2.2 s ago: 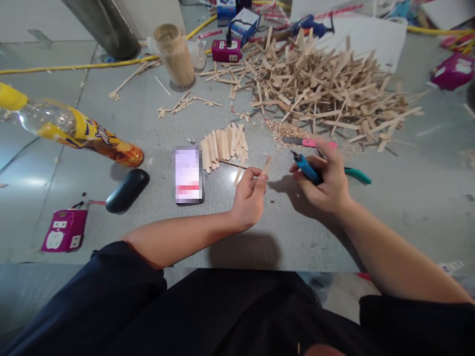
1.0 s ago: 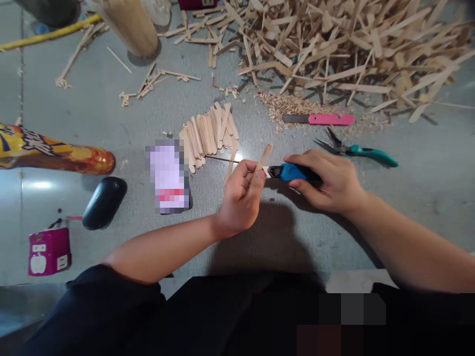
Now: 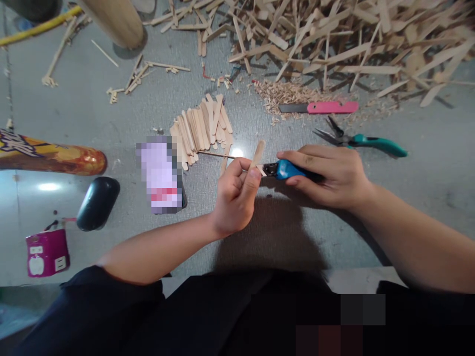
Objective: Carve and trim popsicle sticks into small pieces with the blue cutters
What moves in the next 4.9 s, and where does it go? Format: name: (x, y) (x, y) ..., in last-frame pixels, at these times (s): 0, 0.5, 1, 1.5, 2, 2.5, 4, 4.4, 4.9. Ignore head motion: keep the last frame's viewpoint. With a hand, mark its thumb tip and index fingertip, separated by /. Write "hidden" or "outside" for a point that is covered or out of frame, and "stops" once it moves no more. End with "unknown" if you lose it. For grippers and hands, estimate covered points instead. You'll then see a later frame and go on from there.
blue utility knife: (289, 170) (290, 172) (292, 175) (296, 177) (299, 184) (294, 182) (294, 170) (296, 176) (295, 182)
wooden popsicle stick: (255, 161) (257, 163) (258, 167) (269, 172) (270, 181) (265, 178) (258, 164) (261, 169) (263, 176)
left hand: (265, 164)/(256, 180) (267, 168)/(258, 182) (262, 168)/(256, 189) (287, 179)/(282, 198) (284, 200)/(270, 218) (287, 189)/(268, 209) (263, 163)/(257, 194) (266, 173)/(258, 201) (271, 185)/(261, 211)
right hand: (283, 182)/(270, 159) (284, 184)/(269, 163) (288, 187)/(269, 170) (294, 188)/(274, 170) (300, 201)/(278, 179) (290, 195)/(272, 177) (286, 184)/(277, 155) (290, 187)/(271, 170) (290, 195)/(269, 176)

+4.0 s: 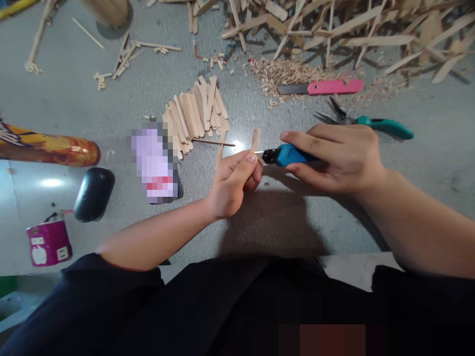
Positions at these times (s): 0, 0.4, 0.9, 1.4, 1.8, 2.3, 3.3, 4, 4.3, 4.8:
blue utility knife: (291, 155) (293, 161) (292, 167) (310, 151) (293, 160) (293, 164) (293, 161) (293, 166) (292, 160) (296, 159)
wooden popsicle stick: (253, 149) (256, 154) (258, 161) (252, 150) (256, 154) (260, 156) (257, 152) (260, 161) (259, 154) (255, 151)
left hand: (257, 146)/(253, 181) (260, 157)/(254, 189) (266, 170)/(257, 198) (260, 150)/(247, 180) (257, 159)/(249, 186) (269, 162)/(250, 191) (266, 151)/(247, 184) (273, 170)/(252, 195) (272, 157)/(251, 187) (264, 149)/(247, 182)
right hand: (283, 171)/(273, 141) (287, 173)/(267, 156) (286, 181)/(265, 162) (301, 165)/(305, 161) (279, 178)/(290, 165) (278, 180)/(287, 171) (276, 183)/(284, 163) (280, 187)/(288, 177) (275, 182)/(279, 161) (277, 180)/(281, 162)

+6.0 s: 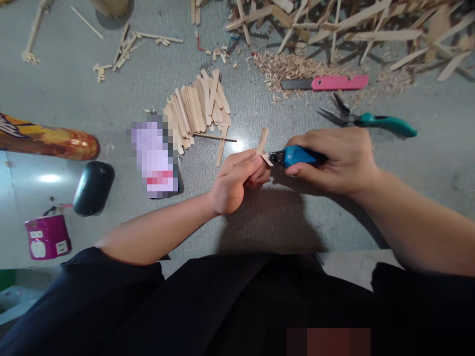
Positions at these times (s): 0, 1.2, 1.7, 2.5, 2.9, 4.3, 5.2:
blue utility knife: (296, 156) (293, 161) (301, 158) (283, 171) (278, 169) (287, 173) (290, 172)
wooden popsicle stick: (260, 147) hidden (54, 102) (239, 161) (243, 164) (251, 174) (150, 160)
right hand: (282, 177)/(282, 158) (280, 183)/(278, 160) (283, 182)/(286, 157) (269, 195)/(275, 171) (261, 187)/(268, 167) (268, 194)/(273, 171) (273, 195)/(281, 168)

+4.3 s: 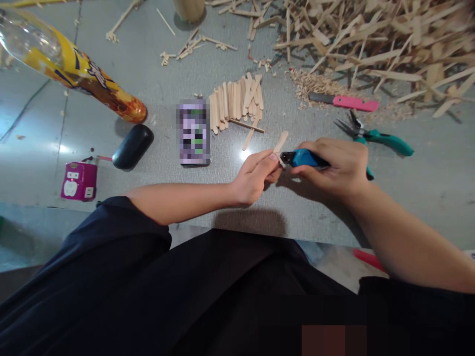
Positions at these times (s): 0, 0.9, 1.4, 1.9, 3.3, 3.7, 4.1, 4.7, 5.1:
blue utility knife: (304, 159) (307, 159) (307, 160) (306, 161) (285, 170) (285, 170) (284, 172) stops
wooden popsicle stick: (278, 148) (199, 124) (160, 113) (167, 119) (257, 159) (258, 159) (258, 163) stops
right hand: (286, 172)/(290, 160) (290, 175)/(298, 158) (291, 177)/(300, 158) (291, 174)/(298, 158) (276, 180)/(278, 173) (275, 178)/(281, 176) (280, 174)/(297, 185) (279, 170)/(300, 191) (282, 163)/(288, 196)

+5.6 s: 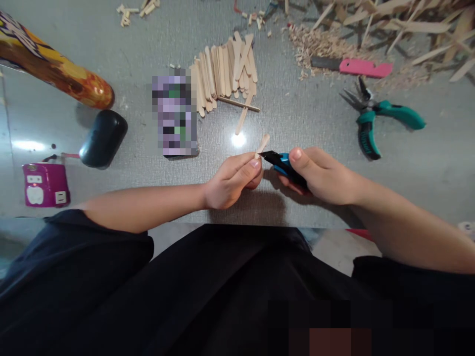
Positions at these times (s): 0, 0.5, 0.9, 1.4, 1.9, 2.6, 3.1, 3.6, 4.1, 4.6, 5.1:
blue utility knife: (286, 166) (315, 151) (335, 123) (324, 126) stops
wooden popsicle stick: (260, 150) (276, 175) (282, 150) (279, 142) stops
left hand: (273, 160)/(246, 183) (285, 185)/(258, 191) (189, 170)/(174, 148) (190, 170)/(161, 141) (194, 162)/(163, 128) (191, 160)/(161, 131) (189, 161)/(160, 132) (191, 155)/(164, 126) (194, 157)/(171, 128) (188, 155)/(161, 129) (200, 165)/(187, 142)
right hand: (287, 155)/(290, 191) (270, 178)/(287, 171) (293, 142)/(309, 139) (288, 127)/(307, 132) (282, 128)/(301, 132) (285, 135)/(302, 139) (286, 138)/(305, 138) (288, 138)/(303, 133) stops

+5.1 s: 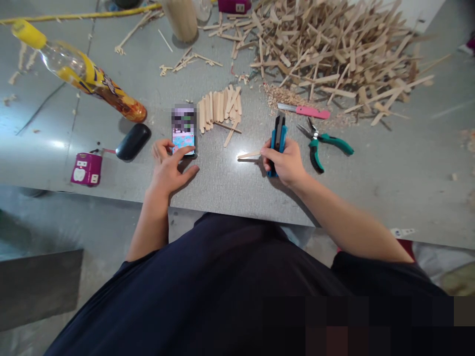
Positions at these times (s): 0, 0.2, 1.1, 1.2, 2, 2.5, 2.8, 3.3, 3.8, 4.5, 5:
wooden popsicle stick: (252, 154) (252, 154) (251, 154) (251, 154) (249, 144) stops
left hand: (198, 167)/(191, 150) (196, 165)/(188, 147) (191, 151)/(172, 130) (189, 152)/(171, 131) (189, 156)/(165, 142) (181, 154)/(173, 148) (187, 154)/(177, 150) (191, 157)/(178, 144) (197, 161)/(187, 147) (199, 157)/(185, 140) (186, 148)/(170, 133)

